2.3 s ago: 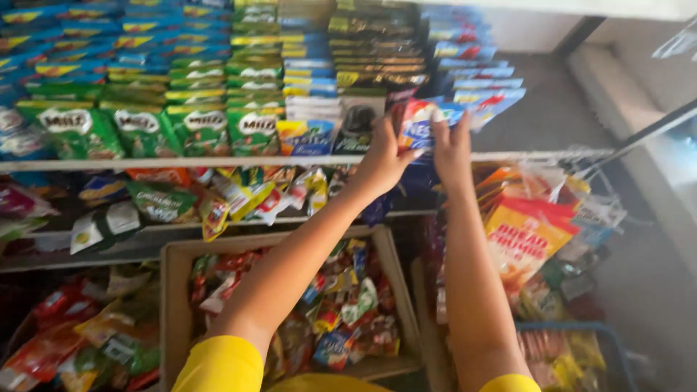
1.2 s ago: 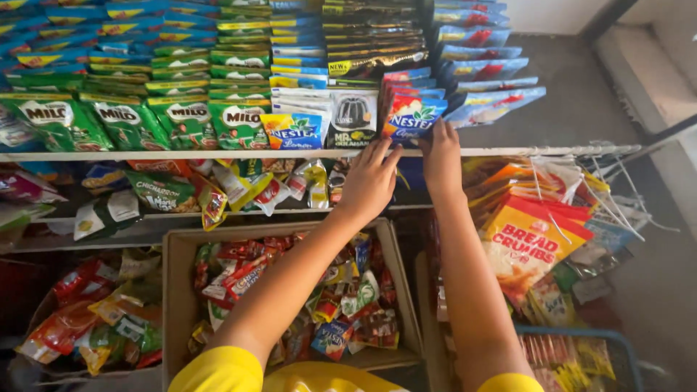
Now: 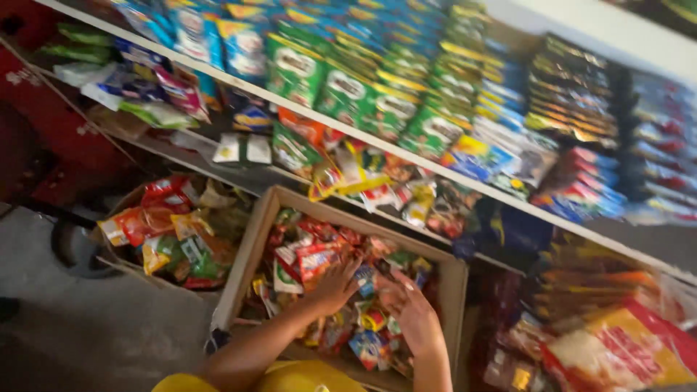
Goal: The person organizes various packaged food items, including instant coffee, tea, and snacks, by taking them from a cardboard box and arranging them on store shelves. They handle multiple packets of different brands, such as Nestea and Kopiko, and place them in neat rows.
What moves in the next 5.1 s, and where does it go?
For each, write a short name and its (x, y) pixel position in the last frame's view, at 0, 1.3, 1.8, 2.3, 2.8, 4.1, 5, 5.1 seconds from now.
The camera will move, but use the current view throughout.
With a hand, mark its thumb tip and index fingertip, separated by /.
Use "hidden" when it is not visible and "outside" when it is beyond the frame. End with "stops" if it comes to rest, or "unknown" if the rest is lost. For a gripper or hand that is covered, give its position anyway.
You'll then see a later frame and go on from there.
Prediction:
light blue Bear Brand milk sachet strip: (144, 17) (95, 71) (47, 86) (76, 89) (73, 103) outside (56, 78) (17, 74)
left hand: (365, 282)/(367, 260) (91, 60)/(83, 42) (44, 99)/(26, 83) (69, 112)/(58, 89) (64, 106)/(58, 88) (13, 114)/outside (73, 95)/(49, 50) (38, 94)/(6, 40)
right hand: (417, 285)/(396, 270) (114, 79)/(128, 61) (100, 117)/(112, 111) (120, 122)/(141, 112) (118, 117)/(133, 117) (45, 118)/(91, 93) (80, 93)/(142, 64) (43, 100)/(124, 56)

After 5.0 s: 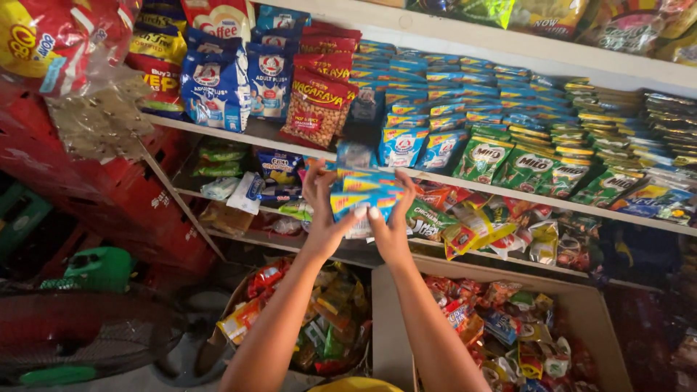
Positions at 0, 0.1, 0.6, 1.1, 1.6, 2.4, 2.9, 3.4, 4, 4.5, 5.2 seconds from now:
light blue Bear Brand milk sachet strip: (364, 197) (365, 200) (368, 211) (407, 292) (462, 363) (430, 291) (437, 284) stops
light blue Bear Brand milk sachet strip: (403, 144) (403, 144) (403, 144) (403, 144) (403, 144) (403, 144) (403, 144) (403, 144) (403, 144) (404, 197) (405, 205)
red Nagaraya nut bag: (318, 110) (318, 110) (318, 110) (318, 110) (318, 110) (318, 110) (318, 110) (332, 96) (317, 94) stops
left hand: (363, 208)/(338, 172) (365, 214)/(341, 173) (357, 210)/(336, 181) (349, 275)/(364, 278) (478, 370)/(433, 331) (417, 282)/(407, 259) (404, 159)/(384, 142) (366, 118)/(374, 104) (390, 125)/(380, 123) (405, 203)/(387, 191) (417, 217)/(388, 201)
right hand: (369, 205)/(398, 173) (371, 218)/(400, 170) (369, 225)/(389, 183) (429, 297)/(419, 274) (476, 367)/(462, 360) (452, 303)/(449, 288) (437, 198)/(445, 162) (419, 167)/(445, 136) (416, 170)/(441, 141) (422, 206)/(431, 197) (427, 220)/(432, 206)

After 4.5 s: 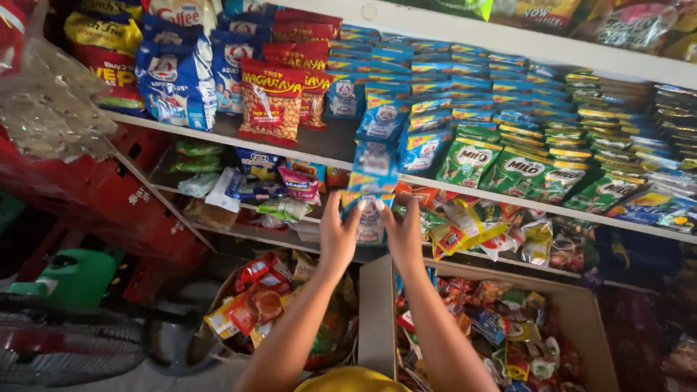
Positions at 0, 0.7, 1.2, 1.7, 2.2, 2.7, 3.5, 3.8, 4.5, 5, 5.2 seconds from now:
light blue Bear Brand milk sachet strip: (369, 196) (369, 206) (372, 199) (389, 235) (367, 208) (394, 228) (467, 334) (448, 289) (423, 277) (451, 289) (451, 289)
light blue Bear Brand milk sachet strip: (423, 149) (423, 149) (423, 149) (423, 149) (423, 149) (423, 149) (423, 149) (423, 149) (423, 149) (412, 157) (403, 151)
left hand: (362, 205)/(347, 193) (370, 220)/(344, 203) (372, 215)/(348, 199) (387, 250)/(358, 208) (362, 202)/(329, 189) (393, 248)/(369, 193) (473, 333)/(450, 310) (461, 292)/(428, 272) (421, 279)/(420, 267) (394, 164)/(382, 152) (382, 145)/(376, 142)
right hand: (382, 206)/(392, 197) (383, 221)/(391, 207) (379, 221)/(389, 208) (387, 258)/(423, 207) (375, 212)/(386, 198) (385, 258)/(427, 193) (475, 336)/(464, 328) (467, 300)/(467, 299) (428, 286)/(438, 270) (416, 233)/(413, 217) (416, 221)/(417, 203)

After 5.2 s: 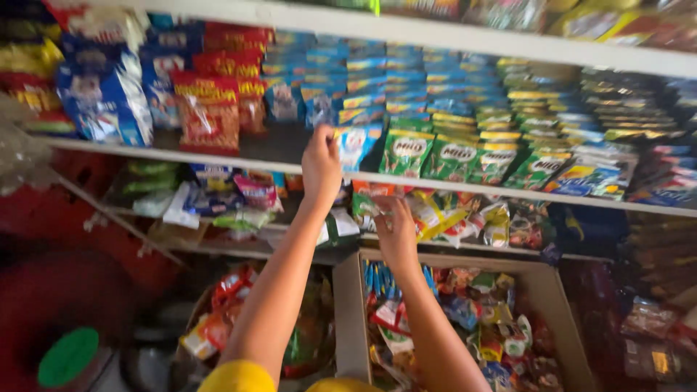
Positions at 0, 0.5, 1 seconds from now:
light blue Bear Brand milk sachet strip: (356, 146) (359, 199) (357, 208)
left hand: (338, 143)/(332, 140) (347, 208)/(337, 196) (362, 219)/(335, 193)
right hand: (380, 216)/(379, 198) (383, 209)/(387, 199) (379, 215)/(400, 200)

